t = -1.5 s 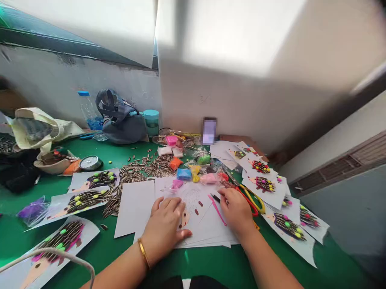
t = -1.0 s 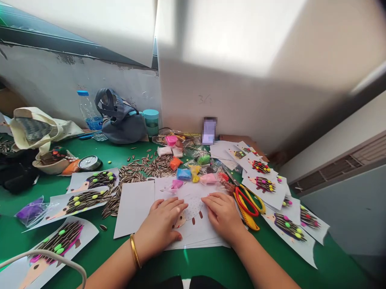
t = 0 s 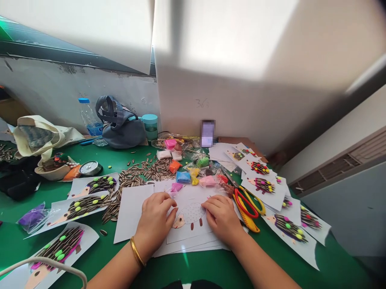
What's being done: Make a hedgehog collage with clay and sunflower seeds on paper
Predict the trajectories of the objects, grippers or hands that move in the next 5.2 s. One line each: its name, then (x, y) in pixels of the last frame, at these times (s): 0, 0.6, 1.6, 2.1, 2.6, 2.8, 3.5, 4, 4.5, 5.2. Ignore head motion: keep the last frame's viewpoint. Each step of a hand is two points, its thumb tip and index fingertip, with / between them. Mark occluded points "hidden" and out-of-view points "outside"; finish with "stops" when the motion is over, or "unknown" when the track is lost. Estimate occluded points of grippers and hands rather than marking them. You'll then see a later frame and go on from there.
magenta clay: (176, 187) (174, 186) (191, 217) (190, 214) (192, 214) (191, 211) (190, 211) (190, 214) (194, 215) (190, 212)
clear plastic clay wrapper: (176, 186) (174, 186) (188, 214) (188, 212) (190, 212) (189, 211) (188, 210) (188, 213) (191, 214) (188, 210)
paper with hedgehog drawing: (191, 219) (186, 230) stops
left hand: (174, 207)/(176, 208) (168, 200)/(173, 191) (185, 216)/(183, 218) (181, 213)/(191, 207) (184, 217)/(192, 211) (181, 213)/(189, 207) (183, 214)/(186, 211) (181, 213)/(192, 210) (182, 217)/(195, 212) (183, 214)/(188, 211)
right hand: (209, 209)/(201, 207) (211, 208)/(202, 201) (188, 219)/(185, 207) (187, 219)/(186, 202) (188, 218)/(186, 199) (189, 218)/(188, 199) (189, 218)/(188, 202) (192, 216)/(185, 210) (191, 216)/(190, 217) (190, 218)/(185, 206)

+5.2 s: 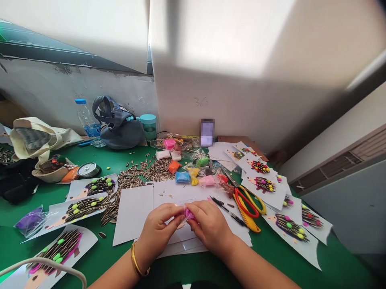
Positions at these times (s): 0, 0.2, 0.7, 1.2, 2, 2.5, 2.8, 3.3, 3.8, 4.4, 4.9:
left hand: (183, 216)/(188, 212) (183, 217)/(188, 213) (182, 218)/(187, 215) (183, 217)/(186, 213) (184, 222)/(189, 217) (184, 219)/(188, 215) (183, 219)/(183, 215) (184, 218)/(185, 211) (185, 219)/(182, 219) (184, 216)/(182, 225) (182, 216)/(184, 212)
right hand: (190, 220)/(184, 207) (190, 219)/(183, 213) (191, 219)/(184, 208) (190, 219)/(185, 214) (190, 221)/(184, 212) (190, 219)/(190, 223) (189, 224)/(185, 208) (193, 216)/(185, 208) (190, 219)/(183, 208) (187, 219)/(181, 206) (191, 217)/(186, 202)

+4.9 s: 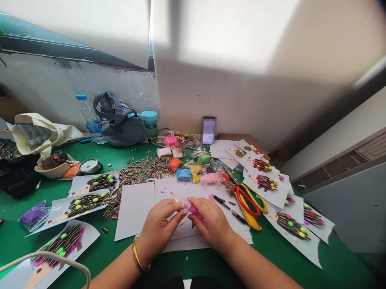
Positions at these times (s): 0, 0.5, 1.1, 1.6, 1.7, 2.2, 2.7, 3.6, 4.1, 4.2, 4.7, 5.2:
magenta clay: (194, 211) (192, 213) (191, 207) (193, 210) (193, 210) (192, 208) (191, 208) (189, 205) (188, 209) (189, 209) (193, 208) (194, 207)
left hand: (184, 213)/(186, 208) (186, 216)/(190, 216) (182, 206)/(183, 205) (186, 212)/(191, 211) (184, 210)/(189, 210) (183, 208)/(186, 214) (178, 206)/(184, 203) (178, 203)/(184, 199) (181, 206)/(185, 202) (180, 205)/(185, 202) (182, 208)/(187, 203) (184, 208)/(188, 202)
right hand: (192, 214)/(187, 199) (189, 215)/(186, 196) (194, 216)/(188, 198) (192, 213)/(186, 205) (189, 218)/(186, 203) (193, 214)/(187, 203) (190, 215)/(184, 206) (192, 213)/(189, 200) (197, 208)/(192, 211) (198, 208)/(193, 211) (196, 211)/(193, 202) (191, 216)/(189, 204)

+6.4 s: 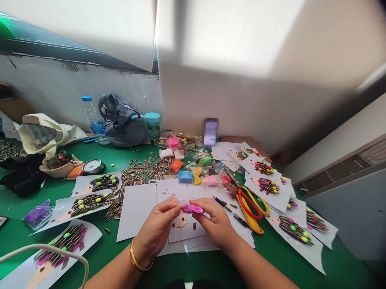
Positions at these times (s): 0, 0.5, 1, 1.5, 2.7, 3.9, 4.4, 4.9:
magenta clay: (193, 209) (195, 208) (194, 206) (191, 216) (192, 217) (189, 223) stops
clear plastic clay wrapper: (190, 207) (193, 206) (191, 204) (190, 214) (191, 215) (189, 220) stops
left hand: (182, 208)/(183, 211) (189, 214)/(191, 202) (182, 209)/(186, 201) (183, 211)/(186, 208) (190, 215)/(188, 219) (191, 213)/(186, 217) (187, 209)/(187, 211) (184, 207)/(186, 209)
right hand: (194, 213)/(187, 204) (198, 212)/(193, 202) (199, 210)/(196, 205) (196, 213)/(190, 218) (196, 211)/(191, 215) (193, 214)/(192, 214) (192, 215)/(193, 216) (193, 215)/(193, 212)

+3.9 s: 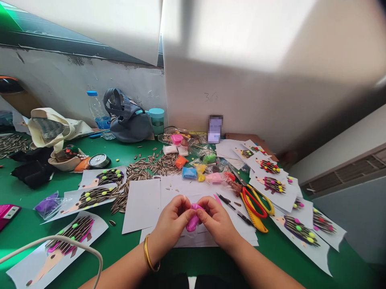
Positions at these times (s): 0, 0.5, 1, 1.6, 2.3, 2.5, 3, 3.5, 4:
magenta clay: (193, 218) (193, 217) (194, 216) (197, 217) (190, 202) (192, 206) (192, 196) (206, 199) (204, 202)
clear plastic clay wrapper: (193, 215) (192, 214) (192, 213) (195, 213) (188, 199) (191, 203) (190, 195) (198, 202) (198, 200)
left hand: (196, 209)/(190, 212) (191, 204)/(192, 207) (189, 202)/(190, 205) (197, 212)/(200, 206) (196, 211)/(191, 190) (199, 216)/(195, 194) (188, 198)/(188, 190) (187, 198)/(187, 199) (192, 204)/(185, 204)
right hand: (197, 209)/(197, 210) (197, 211)/(197, 211) (198, 210)/(197, 208) (200, 211)/(199, 220) (201, 208)/(203, 217) (198, 212)/(200, 220) (204, 204)/(204, 214) (205, 202)/(205, 197) (205, 202)/(207, 199)

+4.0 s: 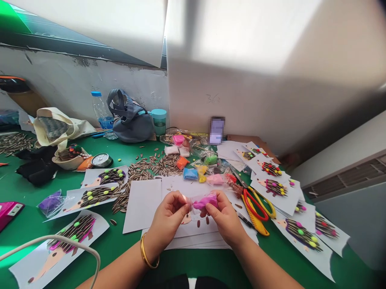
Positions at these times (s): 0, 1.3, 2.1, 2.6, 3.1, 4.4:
magenta clay: (205, 203) (201, 206) (198, 206) (195, 198) (201, 209) (198, 201)
left hand: (192, 205)/(186, 205) (192, 209)/(191, 209) (194, 209)/(197, 210) (188, 200)/(190, 197) (195, 214)/(199, 210) (191, 205)/(192, 200)
right hand: (206, 204)/(208, 200) (200, 214)/(201, 196) (201, 210)/(201, 200) (207, 202)/(207, 205) (208, 202)/(208, 204) (206, 203)/(203, 198)

